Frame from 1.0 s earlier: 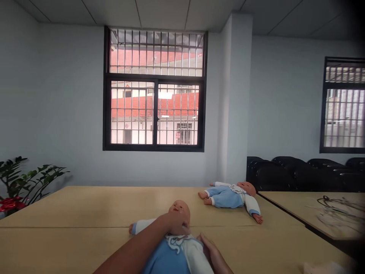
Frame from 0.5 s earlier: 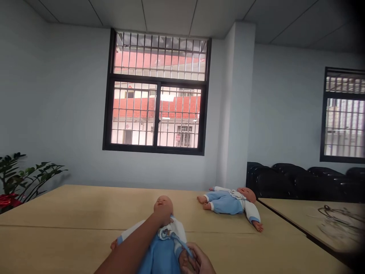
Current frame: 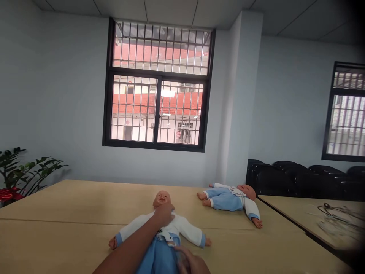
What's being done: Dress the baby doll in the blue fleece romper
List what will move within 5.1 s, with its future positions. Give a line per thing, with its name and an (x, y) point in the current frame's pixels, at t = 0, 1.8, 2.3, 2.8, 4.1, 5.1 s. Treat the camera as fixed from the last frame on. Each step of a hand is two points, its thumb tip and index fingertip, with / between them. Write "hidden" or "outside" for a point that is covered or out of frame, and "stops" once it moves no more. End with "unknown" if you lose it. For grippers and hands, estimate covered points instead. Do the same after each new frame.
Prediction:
blue fleece romper: (161, 257) hidden hidden outside outside outside
right hand: (175, 261)/(172, 248) (167, 218)/(171, 214) (169, 217)/(174, 212) unknown

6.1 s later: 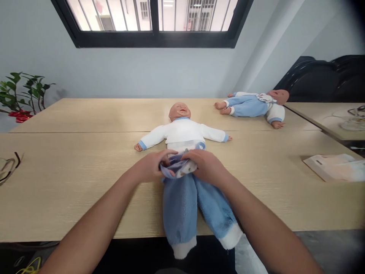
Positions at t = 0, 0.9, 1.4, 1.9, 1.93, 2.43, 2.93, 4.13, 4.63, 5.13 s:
baby doll in white top: (183, 139) (183, 139) (183, 139) (183, 139) (183, 139) (183, 139) (183, 139) (187, 137) (189, 135) (191, 134)
blue fleece romper: (191, 190) (188, 178) (191, 179) (188, 180) (188, 180) (193, 187) (203, 205) (213, 211) (198, 194) (193, 184)
left hand: (172, 170)/(178, 157) (177, 164)/(177, 165) (172, 161)/(180, 159) (168, 154)/(174, 157) (169, 154)/(176, 158) (178, 185)/(180, 177) (192, 231)/(195, 219) (186, 234)/(184, 219) (174, 169)/(171, 161) (180, 170)/(183, 165)
right hand: (188, 166)/(180, 161) (187, 161)/(179, 154) (186, 168)/(181, 160) (186, 180)/(175, 162) (185, 180)/(176, 166) (181, 180)/(175, 175) (199, 159)/(182, 175) (180, 169)/(184, 143) unknown

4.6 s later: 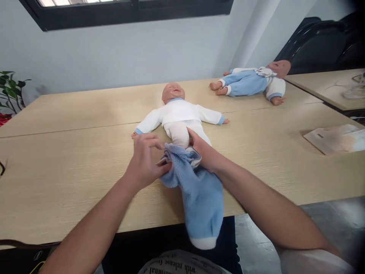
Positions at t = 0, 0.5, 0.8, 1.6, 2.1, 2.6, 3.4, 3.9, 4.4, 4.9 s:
baby doll in white top: (181, 121) (182, 118) (183, 117) (182, 115) (186, 113) (186, 111) (192, 112) stops
blue fleece romper: (194, 183) (187, 173) (184, 173) (191, 137) (193, 135) (189, 132) (193, 143) (193, 154) (190, 151) (196, 155)
left hand: (168, 159)/(162, 151) (172, 159)/(174, 154) (174, 160)/(176, 145) (170, 170)/(158, 157) (177, 181)/(163, 167) (178, 178)/(157, 153) (180, 192)/(173, 177) (173, 158)/(168, 143) (172, 121)/(166, 122) (195, 141)/(193, 126)

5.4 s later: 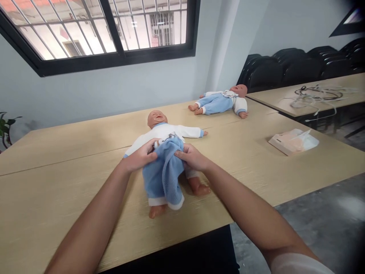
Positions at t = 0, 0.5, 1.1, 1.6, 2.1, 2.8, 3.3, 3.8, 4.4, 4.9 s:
baby doll in white top: (164, 132) (164, 132) (164, 132) (164, 132) (164, 132) (164, 132) (165, 137) (165, 140) (167, 134) (166, 134)
blue fleece romper: (165, 167) (164, 170) (164, 166) (169, 179) (169, 173) (166, 165) (168, 164) (184, 182) (180, 164) (180, 164)
left hand: (163, 154)/(168, 144) (162, 150)/(166, 152) (158, 149)/(165, 147) unknown
right hand: (174, 153)/(169, 155) (169, 172)/(166, 168) (174, 162)/(166, 158) (168, 165)/(163, 162) (168, 163)/(169, 157) (180, 150)/(179, 152) unknown

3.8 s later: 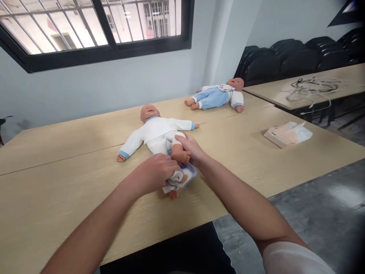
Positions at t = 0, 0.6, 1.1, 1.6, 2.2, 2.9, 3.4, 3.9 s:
baby doll in white top: (160, 135) (160, 130) (159, 130) (154, 130) stops
blue fleece romper: (180, 177) (174, 159) (175, 159) (171, 156) (170, 156) (169, 156) (170, 149) (173, 151)
left hand: (169, 175)/(175, 175) (165, 153)/(169, 156) (165, 156)/(172, 152) (168, 159)/(177, 152) (166, 157)/(170, 150) (163, 152)/(160, 147) (159, 140)/(154, 138) (171, 151)/(174, 141)
right hand: (175, 135)/(176, 131) (169, 139)/(164, 141) (167, 138)/(162, 142) (166, 145)/(162, 144) (166, 144)/(164, 145) (179, 138)/(182, 143) (189, 127)/(186, 127) (184, 154)/(187, 142)

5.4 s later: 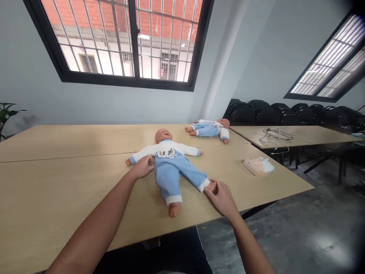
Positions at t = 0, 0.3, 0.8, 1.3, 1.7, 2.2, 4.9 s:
baby doll in white top: (168, 151) (167, 152) (167, 151) (166, 151) (166, 151) (169, 152) (161, 161)
blue fleece romper: (173, 169) (173, 169) (173, 169) (174, 168) (174, 164) (173, 165) (155, 175)
left hand: (156, 167)/(153, 165) (158, 167)/(158, 166) (158, 165)/(162, 161) (163, 179)/(167, 173) (158, 163)/(158, 163) (163, 165)/(161, 172) (132, 218)/(136, 206)
right hand: (206, 187)/(210, 181) (205, 192)/(213, 177) (171, 211)/(174, 201) (198, 177)/(196, 178) (215, 175)/(213, 179) (213, 182)/(207, 186) unknown

